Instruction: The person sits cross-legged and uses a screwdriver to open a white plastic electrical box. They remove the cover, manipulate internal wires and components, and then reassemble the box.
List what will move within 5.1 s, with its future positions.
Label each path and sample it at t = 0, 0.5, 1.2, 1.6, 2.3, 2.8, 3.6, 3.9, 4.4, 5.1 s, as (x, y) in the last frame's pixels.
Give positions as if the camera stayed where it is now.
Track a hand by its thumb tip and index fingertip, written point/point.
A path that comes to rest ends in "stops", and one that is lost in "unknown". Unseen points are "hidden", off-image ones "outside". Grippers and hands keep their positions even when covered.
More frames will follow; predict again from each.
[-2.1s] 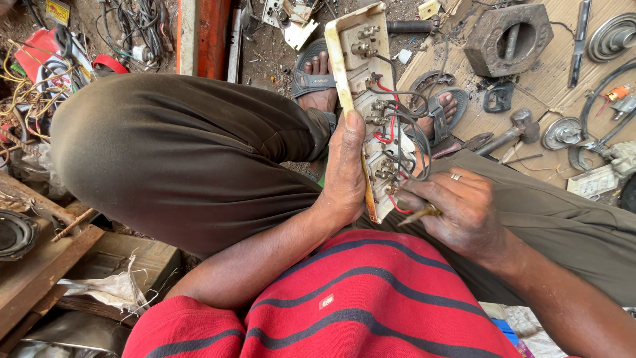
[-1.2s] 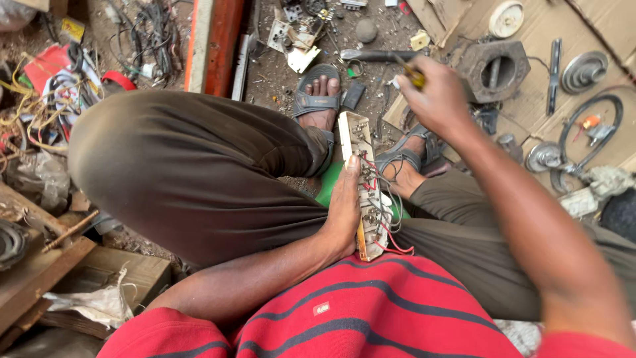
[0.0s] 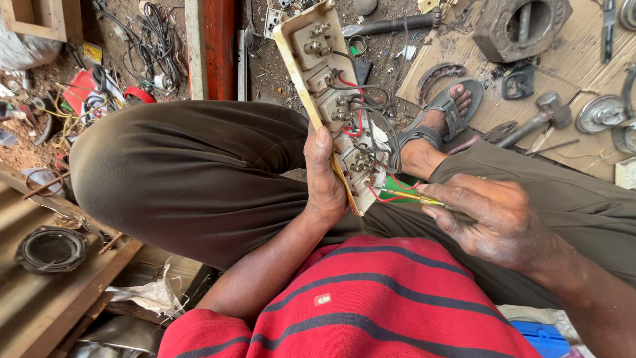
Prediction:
white plastic electrical switch box with wires: (335, 105) (336, 106) (338, 104) (346, 108) (350, 126) (345, 121) stops
yellow screwdriver: (427, 200) (425, 198) (422, 196) (421, 198) (418, 208) (416, 207) (416, 206) (418, 208) (421, 208) (421, 203)
left hand: (320, 132)/(341, 102) (327, 146)/(342, 105) (333, 153)/(341, 109) (350, 166)/(350, 108) (341, 154)/(354, 119) (334, 154)/(348, 122) (337, 159)/(349, 121) (336, 156)/(344, 120) stops
right hand: (431, 212)/(425, 190) (427, 210)/(425, 192) (428, 206)/(427, 191) (418, 212)/(414, 191) (431, 228)/(405, 195) (428, 230)/(414, 201) (426, 229)/(421, 208) (424, 227)/(425, 202) (434, 230)/(428, 204) (438, 225)/(428, 197)

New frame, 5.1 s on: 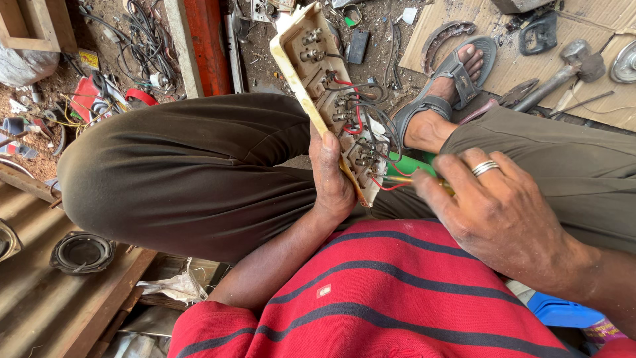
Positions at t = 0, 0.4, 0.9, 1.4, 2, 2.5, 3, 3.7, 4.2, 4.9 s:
white plastic electrical switch box with wires: (332, 101) (333, 101) (329, 100) (334, 96) (327, 98) (339, 111) (339, 114) (303, 109) (314, 94) (323, 96)
yellow screwdriver: (421, 182) (423, 178) (417, 172) (404, 186) (403, 183) (387, 194) (387, 191) outside (409, 203) (429, 172)
left hand: (328, 139)/(334, 99) (327, 137)/(337, 99) (324, 133)/(336, 97) (325, 134)/(340, 95) (317, 131)/(332, 93) (321, 122)/(342, 100) (317, 120)/(340, 101) (273, 118)/(307, 80) (291, 110)/(332, 97) (308, 126)/(360, 98)
right hand: (441, 203)/(428, 175) (440, 197)/(425, 166) (435, 194)/(421, 165) (386, 187)/(395, 174) (385, 187)/(383, 167) (392, 187)/(382, 170) (386, 186)/(376, 172) (377, 8)/outside (406, 200)/(383, 173) (398, 178)/(408, 154)

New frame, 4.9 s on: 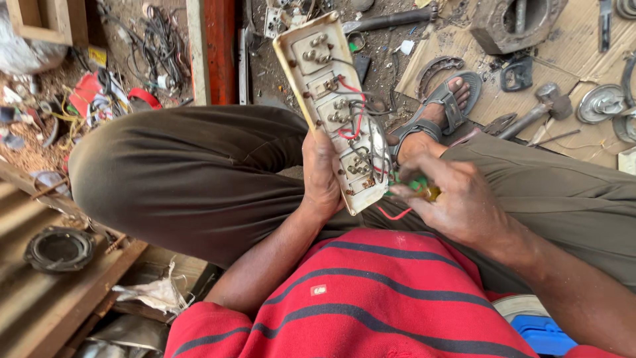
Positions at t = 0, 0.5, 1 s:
white plastic electrical switch box with wires: (334, 111) (357, 118) (363, 127)
yellow screwdriver: (425, 190) (439, 166) (447, 159)
left hand: (319, 137)/(367, 117) (348, 144)/(364, 135) (350, 140)/(371, 127)
right hand: (397, 194)/(407, 172) (400, 172)/(410, 150) (416, 169)/(410, 159)

